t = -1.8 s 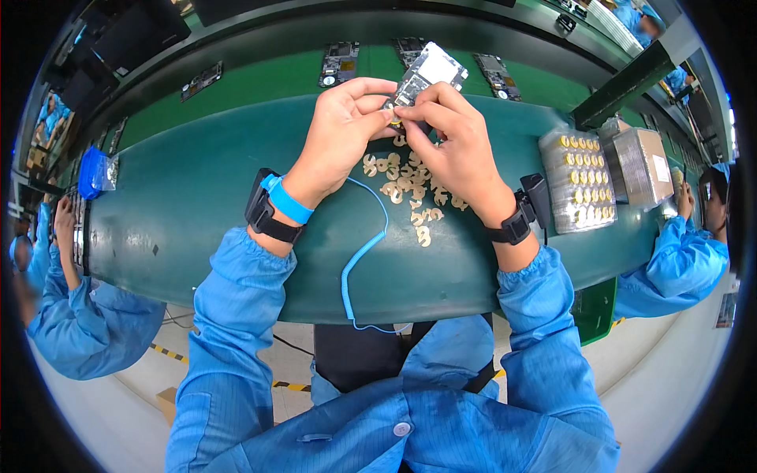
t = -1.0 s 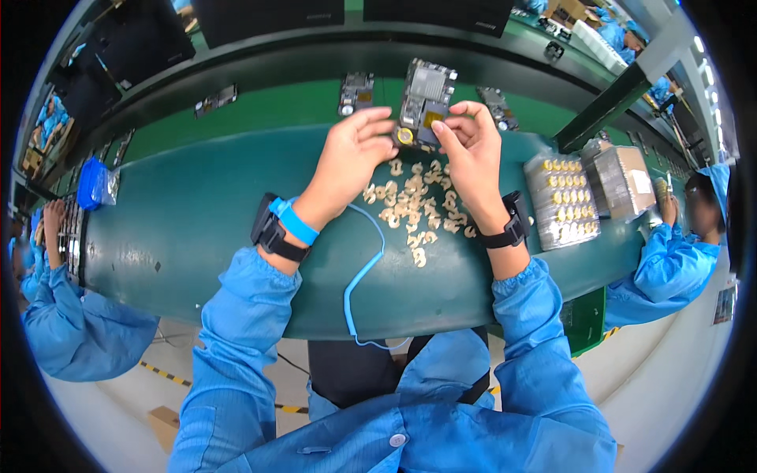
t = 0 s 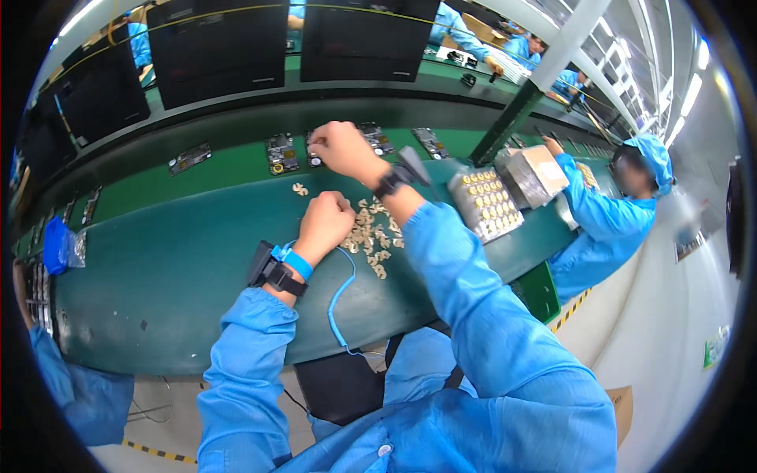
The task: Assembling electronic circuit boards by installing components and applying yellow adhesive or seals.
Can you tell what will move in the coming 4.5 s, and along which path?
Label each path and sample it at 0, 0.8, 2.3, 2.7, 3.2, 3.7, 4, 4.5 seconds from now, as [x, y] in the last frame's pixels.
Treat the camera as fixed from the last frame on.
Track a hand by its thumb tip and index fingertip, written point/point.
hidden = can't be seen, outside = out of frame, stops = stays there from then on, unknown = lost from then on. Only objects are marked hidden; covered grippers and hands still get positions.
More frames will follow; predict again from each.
black circuit board: [316, 148] [430, 145] stops
clear plastic tray: [486, 202] [496, 202] [487, 201] [551, 169] [604, 242] [522, 304] [522, 304] hidden
right hand: [313, 146]/[314, 143] [480, 223]/[488, 212] [496, 222]/[500, 214] [555, 192]/[556, 185] [629, 258]/[622, 256] [575, 267]/[571, 268] [501, 221]/[503, 209] [501, 212]/[501, 210]

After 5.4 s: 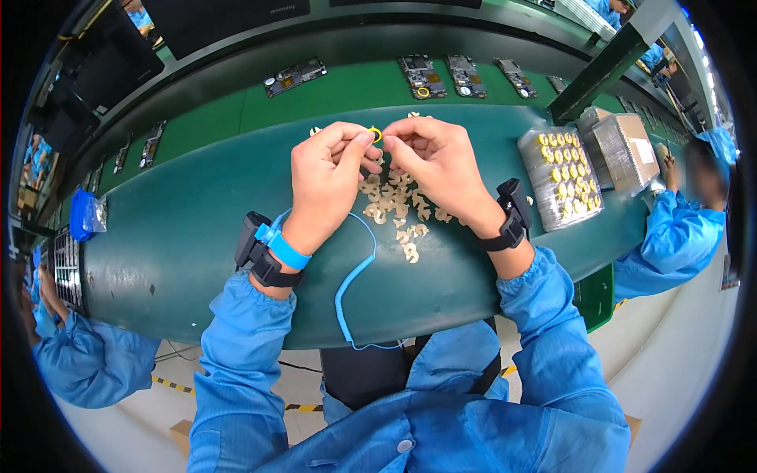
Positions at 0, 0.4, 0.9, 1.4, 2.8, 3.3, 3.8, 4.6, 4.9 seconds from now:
black circuit board: [465, 74] [465, 74] [465, 74] [465, 74] [465, 74] [512, 75] [448, 37] [378, 88] [376, 93]
yellow ring seal: [374, 135] [379, 140] [383, 138] [385, 140] [461, 91] [473, 56] [482, 28] [421, 83] [375, 133]
left hand: [369, 135]/[374, 137] [374, 141]/[379, 141] [377, 141]/[386, 140] [374, 140]/[383, 141] [371, 145]/[371, 129] [371, 150]/[377, 141] [381, 152]/[387, 146] [362, 129]/[378, 119] [351, 125]/[370, 117]
right hand: [391, 141]/[385, 139] [393, 145]/[392, 143] [389, 149]/[389, 149] [395, 150]/[398, 143] [466, 105]/[475, 97] [499, 86]/[521, 67] [447, 51]/[481, 35] [415, 96]/[427, 88] [384, 130]/[386, 131]

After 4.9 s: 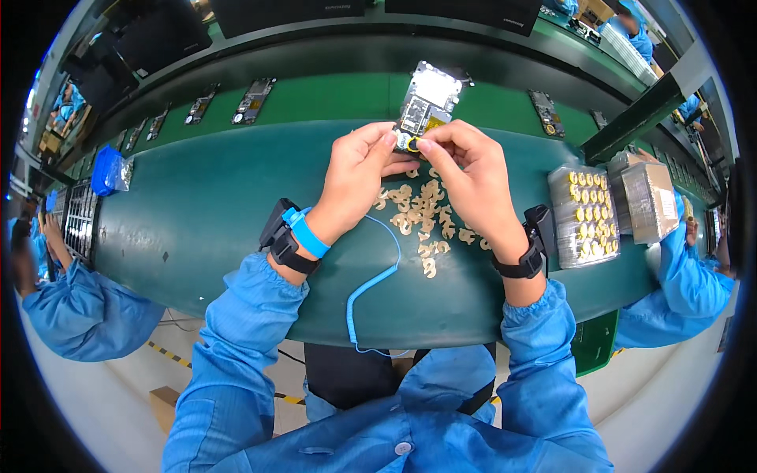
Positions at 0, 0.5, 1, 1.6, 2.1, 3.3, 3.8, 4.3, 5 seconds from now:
black circuit board: [427, 106] [440, 107] [446, 108] [444, 104] [446, 108] [447, 105] [456, 85] [471, 91] [471, 91]
black circuit board: [410, 69] [410, 69] [410, 69] [410, 69] [410, 69] [410, 69] [410, 69] [501, 81] [362, 125]
yellow ring seal: [415, 144] [413, 143] [416, 141] [412, 131] [416, 137] [419, 141] [442, 95] [460, 99] [460, 99]
left hand: [393, 132]/[411, 127] [400, 132]/[419, 129] [412, 145]/[425, 128] [408, 134]/[422, 121] [410, 139]/[423, 127] [409, 140]/[418, 125] [397, 139]/[401, 121] [403, 142]/[413, 136] [418, 146]/[433, 137]
right hand: [425, 143]/[426, 144] [421, 147]/[426, 147] [423, 146]/[428, 145] [443, 126]/[467, 139] [421, 140]/[420, 130] [429, 137]/[424, 127] [453, 83]/[470, 84] [495, 83]/[516, 70] [414, 155]/[428, 105]

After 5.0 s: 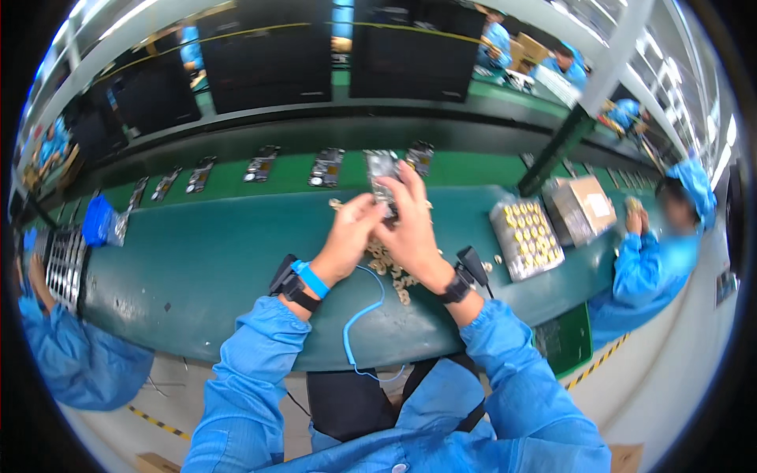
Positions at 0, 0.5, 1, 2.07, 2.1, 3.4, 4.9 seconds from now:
black circuit board: [383, 180] [404, 188] [415, 190] [380, 186] [383, 184] [421, 183] [424, 183]
yellow ring seal: hidden hidden [514, 224] [385, 211] stops
left hand: [383, 206]/[393, 199] [368, 203]/[368, 182] [365, 200]/[371, 192] [386, 216]/[387, 214] stops
right hand: [381, 214]/[388, 175] [530, 224]/[534, 215] [515, 221]/[518, 218] [396, 215]/[394, 207] [397, 214]/[396, 207] [392, 221]/[393, 220] [396, 216]/[396, 210]

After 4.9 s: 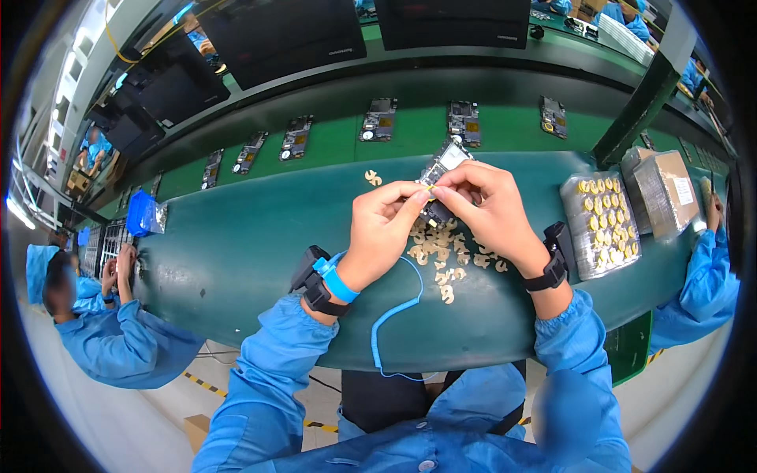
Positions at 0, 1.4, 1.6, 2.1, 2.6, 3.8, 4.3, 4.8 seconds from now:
black circuit board: [444, 175] [459, 163] [460, 162] [460, 159] [461, 162] [484, 116] [508, 117] [508, 117]
black circuit board: [464, 123] [464, 123] [464, 123] [464, 123] [464, 123] [464, 123] [430, 114] [374, 166]
yellow ring seal: [431, 190] [434, 195] [434, 194] [431, 190] [430, 191] [497, 129] [502, 131] [514, 135]
left hand: [423, 193]/[431, 190] [423, 194]/[431, 169] [422, 194]/[430, 169] [427, 196]/[430, 166] [426, 195]/[429, 168] [425, 180]/[431, 173] [427, 181]/[434, 174] [410, 174]/[420, 161]
right hand: [442, 194]/[442, 185] [440, 195]/[448, 196] [440, 195]/[449, 198] [439, 193]/[446, 193] [437, 193]/[447, 192] [506, 112]/[515, 114] [460, 113]/[473, 93] [453, 171]/[470, 135]

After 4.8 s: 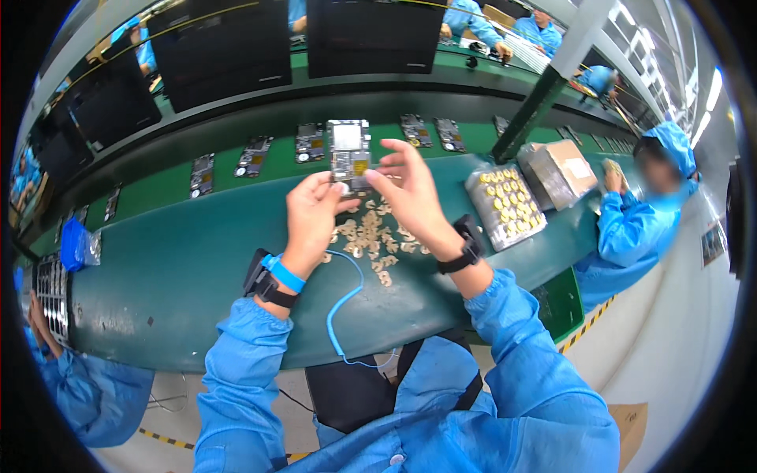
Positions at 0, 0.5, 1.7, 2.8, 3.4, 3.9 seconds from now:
black circuit board: [349, 154] [415, 159] [344, 142] [375, 149] [376, 160] [361, 168]
yellow ring seal: hidden [506, 185] [360, 190] [360, 192] [360, 186] [369, 182]
left hand: [340, 181]/[346, 170] [345, 187]/[347, 160] [355, 194]/[356, 192] [355, 197]/[360, 194] [353, 189]/[359, 189] [354, 190]/[363, 191]
right hand: [376, 176]/[389, 146] [509, 192]/[510, 182] [369, 193]/[369, 189] [371, 202]/[376, 200] [371, 192]/[373, 187] [377, 192]/[378, 184]

